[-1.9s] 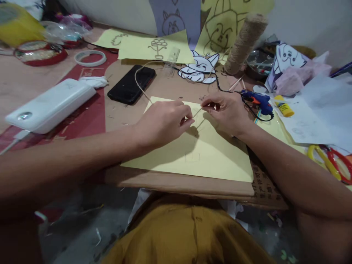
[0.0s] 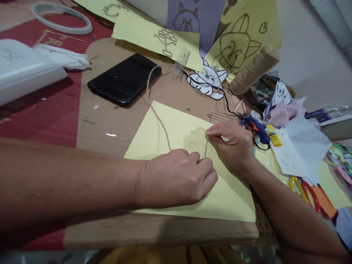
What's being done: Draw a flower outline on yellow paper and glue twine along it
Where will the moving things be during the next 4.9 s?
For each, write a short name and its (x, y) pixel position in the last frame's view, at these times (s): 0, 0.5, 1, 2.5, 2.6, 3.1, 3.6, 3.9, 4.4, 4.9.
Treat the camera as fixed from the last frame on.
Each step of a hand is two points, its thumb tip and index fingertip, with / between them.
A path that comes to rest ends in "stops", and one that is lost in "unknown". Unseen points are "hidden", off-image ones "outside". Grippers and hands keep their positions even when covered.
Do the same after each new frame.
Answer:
left hand: (202, 172)/(199, 176) (200, 171)/(200, 176) (197, 167)/(198, 172) (203, 168)/(206, 175) (202, 168)/(205, 174) (197, 163)/(202, 173) stops
right hand: (211, 132)/(205, 139) (211, 133)/(206, 135) (209, 133)/(207, 135) (215, 132)/(208, 136) (217, 131)/(209, 135) (217, 131)/(210, 133) (214, 133)/(207, 137) (212, 134)/(206, 138) (213, 134)/(211, 127) (209, 133)/(210, 127)

